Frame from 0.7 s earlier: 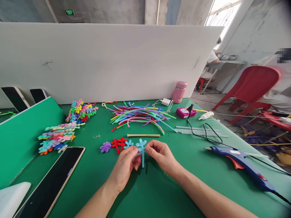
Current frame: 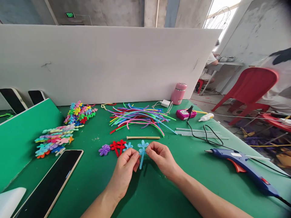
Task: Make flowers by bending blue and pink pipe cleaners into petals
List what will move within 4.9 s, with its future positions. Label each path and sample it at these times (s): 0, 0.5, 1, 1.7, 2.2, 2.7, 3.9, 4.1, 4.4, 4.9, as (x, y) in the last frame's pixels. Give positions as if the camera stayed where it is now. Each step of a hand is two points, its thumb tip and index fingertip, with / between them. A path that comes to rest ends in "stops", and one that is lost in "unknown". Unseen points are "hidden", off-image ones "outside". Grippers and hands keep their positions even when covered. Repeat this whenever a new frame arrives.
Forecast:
light blue pipe cleaner flower: (143, 148) (144, 147) (139, 152) (137, 152) (138, 154) (139, 154) (139, 153) (139, 154) (141, 154) (144, 155)
left hand: (139, 152)/(138, 161) (134, 147)/(139, 155) (142, 154)/(142, 161) (139, 153)/(138, 155) (140, 154)/(138, 160) (142, 154)/(139, 161) (141, 155)/(139, 161) (142, 155)/(144, 160) (144, 156)/(142, 162) (145, 159)/(142, 169)
right hand: (145, 148)/(150, 155) (147, 146)/(151, 154) (143, 152)/(146, 160) (143, 160)/(140, 158) (143, 159)/(143, 161) (145, 158)/(144, 164) (145, 160)/(141, 155) (145, 160)/(141, 158) (146, 160)/(145, 163) (145, 157)/(149, 163)

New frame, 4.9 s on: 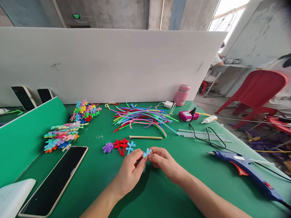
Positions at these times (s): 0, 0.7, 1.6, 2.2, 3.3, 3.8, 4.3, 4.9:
light blue pipe cleaner flower: (147, 153) (143, 153) (144, 150) (143, 154) (139, 149) (144, 153) stops
left hand: (148, 157)/(145, 167) (144, 154)/(144, 160) (146, 153)/(146, 160) (148, 156)/(147, 160) (144, 151)/(145, 155) (149, 157)/(148, 163) (146, 154)/(146, 159) (145, 152)/(144, 158)
right hand: (147, 155)/(151, 161) (148, 158)/(144, 157) (147, 151)/(150, 158) (146, 154)/(150, 160) (147, 152)/(146, 151) (148, 152)/(151, 158) (147, 152)/(152, 158) (146, 156)/(152, 162)

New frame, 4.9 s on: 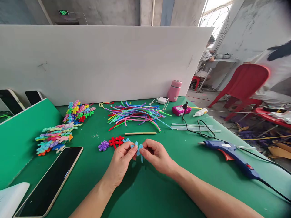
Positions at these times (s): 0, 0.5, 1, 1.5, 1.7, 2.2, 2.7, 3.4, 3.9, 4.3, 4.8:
light blue pipe cleaner flower: (137, 149) (137, 148) (137, 151) (134, 148) (133, 149) (134, 152) (134, 149) (131, 148) (134, 150) (135, 149) (135, 147)
left hand: (138, 147)/(138, 153) (137, 147)/(138, 152) (140, 150)/(138, 158) (137, 146)/(136, 152) (137, 146)/(135, 156) (139, 150)/(136, 157) (139, 147)/(136, 157) (135, 144)/(131, 151) (136, 146)/(134, 151) (139, 146)/(135, 155) (138, 146)/(135, 157)
right hand: (139, 150)/(145, 156) (140, 148)/(145, 155) (141, 145)/(144, 153) (140, 153)/(140, 158) (140, 154)/(140, 158) (140, 156)/(140, 163) (140, 156)/(140, 162) (141, 147)/(138, 147) (139, 153)/(137, 150) (141, 151)/(140, 156) (139, 146)/(139, 157)

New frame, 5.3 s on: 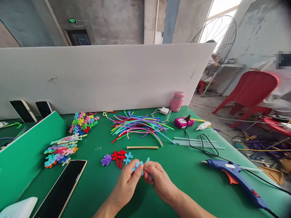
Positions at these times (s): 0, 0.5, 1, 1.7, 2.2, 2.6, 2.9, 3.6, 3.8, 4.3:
light blue pipe cleaner flower: (139, 166) (137, 162) (132, 160) (135, 164) (135, 164) (133, 163) (131, 162) (133, 165) (134, 165) (132, 163)
left hand: (143, 166)/(142, 178) (140, 162)/(139, 174) (135, 159)/(134, 167) (139, 164)/(136, 172) (139, 164)/(136, 174) (136, 161)/(133, 171) (134, 160)/(131, 167) (138, 164)/(134, 174) (138, 165)/(136, 174) (137, 163)/(136, 169)
right hand: (144, 163)/(147, 178) (141, 161)/(145, 175) (142, 157)/(139, 168) (140, 167)/(141, 176) (140, 163)/(144, 173) (142, 163)/(138, 164) (142, 167)/(138, 159) (139, 166)/(141, 176) (140, 164)/(143, 174) (140, 162)/(140, 173)

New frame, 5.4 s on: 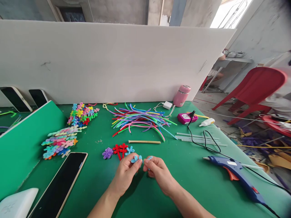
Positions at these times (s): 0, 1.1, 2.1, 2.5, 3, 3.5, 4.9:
light blue pipe cleaner flower: (137, 159) (136, 163) (138, 176) (136, 165) (137, 169) stops
left hand: (142, 160)/(140, 169) (140, 162)/(136, 168) (144, 176)/(141, 183) (140, 163)/(135, 169) (142, 168)/(136, 172) (144, 168)/(140, 176) (143, 169)/(137, 175)
right hand: (144, 158)/(146, 171) (146, 169)/(140, 159) (148, 176)/(149, 189) (148, 170)/(142, 159) (144, 174)/(143, 172) (146, 168)/(149, 179) (147, 171)/(147, 180)

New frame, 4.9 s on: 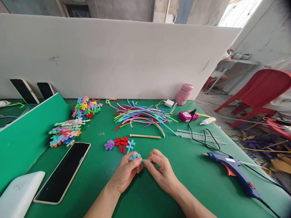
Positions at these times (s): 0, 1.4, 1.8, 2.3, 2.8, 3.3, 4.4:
light blue pipe cleaner flower: (136, 157) (142, 153) (144, 155) (144, 158) (143, 161) (138, 156) (137, 159)
left hand: (142, 158)/(137, 164) (143, 157)/(141, 161) (145, 158)/(140, 167) (144, 158)/(143, 166) (143, 156)/(141, 165) (140, 154)/(138, 161) (145, 158)/(142, 168)
right hand: (146, 160)/(146, 169) (145, 156)/(145, 162) (146, 156)/(152, 165) (147, 159)/(151, 169) (144, 161)/(146, 171) (145, 162)/(148, 170) (147, 158)/(151, 171)

